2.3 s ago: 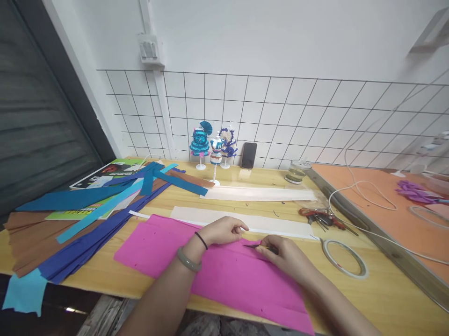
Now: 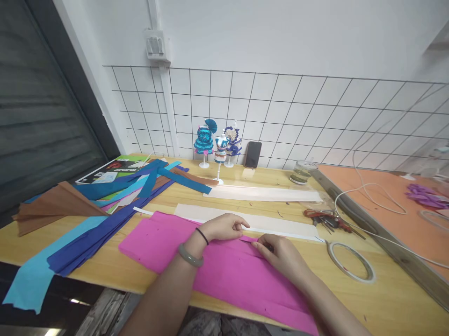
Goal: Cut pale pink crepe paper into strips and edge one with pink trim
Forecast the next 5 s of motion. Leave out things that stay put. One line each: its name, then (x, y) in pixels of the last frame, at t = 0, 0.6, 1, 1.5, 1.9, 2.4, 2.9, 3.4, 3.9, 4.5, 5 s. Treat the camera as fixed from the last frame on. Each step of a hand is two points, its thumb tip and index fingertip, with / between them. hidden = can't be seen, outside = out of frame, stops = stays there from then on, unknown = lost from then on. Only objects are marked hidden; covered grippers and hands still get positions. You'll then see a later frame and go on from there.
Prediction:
small thread snips: (258, 243) (257, 243) (257, 244) (251, 242) (251, 243) (244, 239) (244, 238) (244, 238) (245, 238) (246, 239) (239, 237)
left hand: (241, 236)/(251, 229) (233, 237)/(245, 229) (231, 237)/(243, 229) (230, 236)/(243, 228) (229, 236)/(242, 228) (226, 235)/(238, 225) (221, 232)/(234, 223) (220, 233)/(234, 224) stops
right hand: (256, 242)/(263, 254) (256, 242)/(264, 255) (256, 244)/(260, 252) (251, 242)/(255, 249) (249, 243)/(254, 249) (243, 239)/(248, 246) (243, 238)/(247, 247) (243, 238)/(249, 249) (244, 238)/(249, 248) (245, 240)/(251, 250) (238, 238)/(244, 246)

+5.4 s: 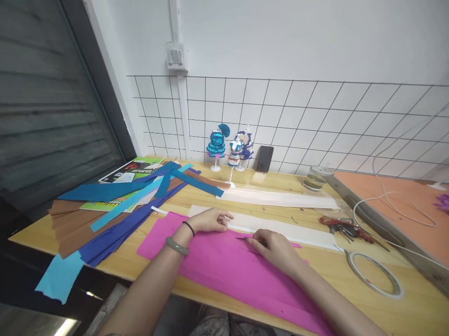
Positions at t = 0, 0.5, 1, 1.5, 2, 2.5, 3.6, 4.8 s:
small thread snips: (253, 239) (249, 238) (247, 237) (248, 238) (247, 238) (248, 238) (244, 237) (236, 232)
left hand: (227, 232)/(235, 221) (227, 232)/(235, 221) (227, 232)/(235, 221) (226, 232)/(235, 221) (225, 231)/(235, 221) (224, 231)/(233, 218) (223, 231)/(232, 220) (217, 228)/(226, 217)
right hand: (251, 238)/(256, 248) (247, 238)/(253, 247) (247, 237)/(253, 247) (248, 237)/(255, 247) (248, 237)/(255, 247) (248, 238)/(255, 248) (243, 236)/(250, 245) (234, 232)/(241, 241)

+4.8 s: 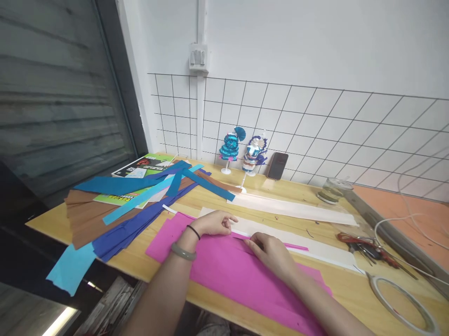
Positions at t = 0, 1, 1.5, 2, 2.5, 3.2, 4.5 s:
bright pink crepe paper sheet: (233, 268) (233, 267) (231, 269) (238, 267) (273, 283) (284, 287) (286, 287)
small thread snips: (250, 241) (248, 241) (259, 245) (289, 282) (346, 298) (301, 262) (286, 253)
left hand: (229, 234)/(238, 223) (228, 234)/(238, 223) (229, 234)/(238, 223) (241, 235)/(242, 224) (259, 252)/(260, 245) (263, 242)/(260, 247) (260, 242)/(259, 248)
right hand: (248, 240)/(254, 250) (247, 240)/(253, 252) (260, 245)/(264, 254) (292, 290)/(290, 286) (351, 307)/(341, 301) (303, 263)/(304, 270) (286, 254)/(288, 260)

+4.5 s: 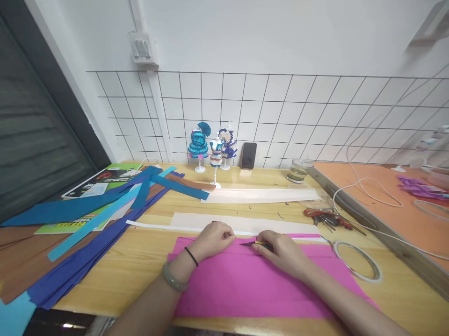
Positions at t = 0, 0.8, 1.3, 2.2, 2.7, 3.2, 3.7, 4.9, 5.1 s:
small thread snips: (257, 243) (256, 242) (255, 243) (254, 243) (247, 241) (246, 241) (246, 242) (238, 241) (240, 241)
left hand: (232, 237)/(232, 244) (232, 237)/(232, 244) (232, 237)/(231, 244) (228, 239)/(230, 245) (227, 238)/(229, 244) (227, 238)/(230, 243) (226, 239)/(230, 243) (213, 240)/(217, 244) (213, 240)/(217, 244)
right hand: (256, 244)/(260, 249) (254, 243)/(259, 250) (255, 243)/(260, 251) (253, 244)/(256, 249) (245, 243)/(248, 246) (245, 242)/(249, 248) (245, 243)/(250, 250) (236, 243)/(239, 247) (239, 243)/(243, 249)

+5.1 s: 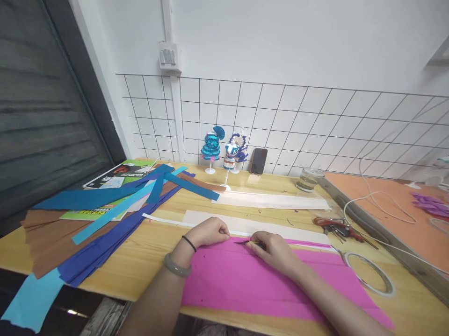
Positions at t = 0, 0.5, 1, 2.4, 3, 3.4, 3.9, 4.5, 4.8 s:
small thread snips: (251, 242) (247, 242) (247, 242) (249, 242) (254, 247) (252, 244) (241, 241) stops
right hand: (251, 244)/(254, 250) (247, 243)/(250, 247) (247, 242)/(250, 249) (247, 243)/(250, 249) (253, 248)/(256, 253) (250, 245)/(254, 251) (240, 243)/(244, 248) (237, 240)/(241, 246) (237, 240)/(242, 248)

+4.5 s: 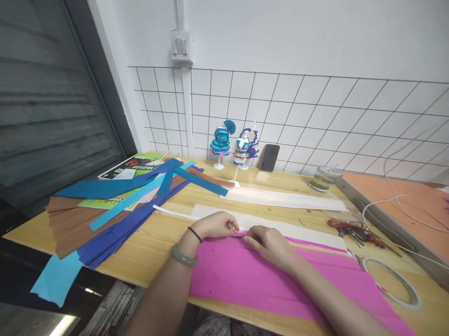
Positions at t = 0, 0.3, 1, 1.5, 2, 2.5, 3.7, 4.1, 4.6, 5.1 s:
bright pink crepe paper sheet: (276, 275) (275, 275) (275, 275) (276, 276) (271, 275) (268, 273) stops
small thread snips: (248, 236) (247, 237) (247, 236) (248, 236) (247, 237) (239, 236) (235, 235) stops
left hand: (233, 235)/(239, 234) (228, 234)/(238, 232) (226, 234)/(236, 229) (224, 234)/(233, 228) (211, 235)/(218, 228) (208, 232)/(215, 225) (206, 233)/(215, 225) stops
right hand: (246, 236)/(250, 242) (246, 236)/(250, 244) (246, 236)/(251, 245) (247, 237)/(253, 246) (246, 238)/(249, 244) (238, 235)/(241, 242) (235, 234)/(240, 243) (235, 235)/(241, 244) (231, 236)/(237, 243) (231, 236)/(237, 243)

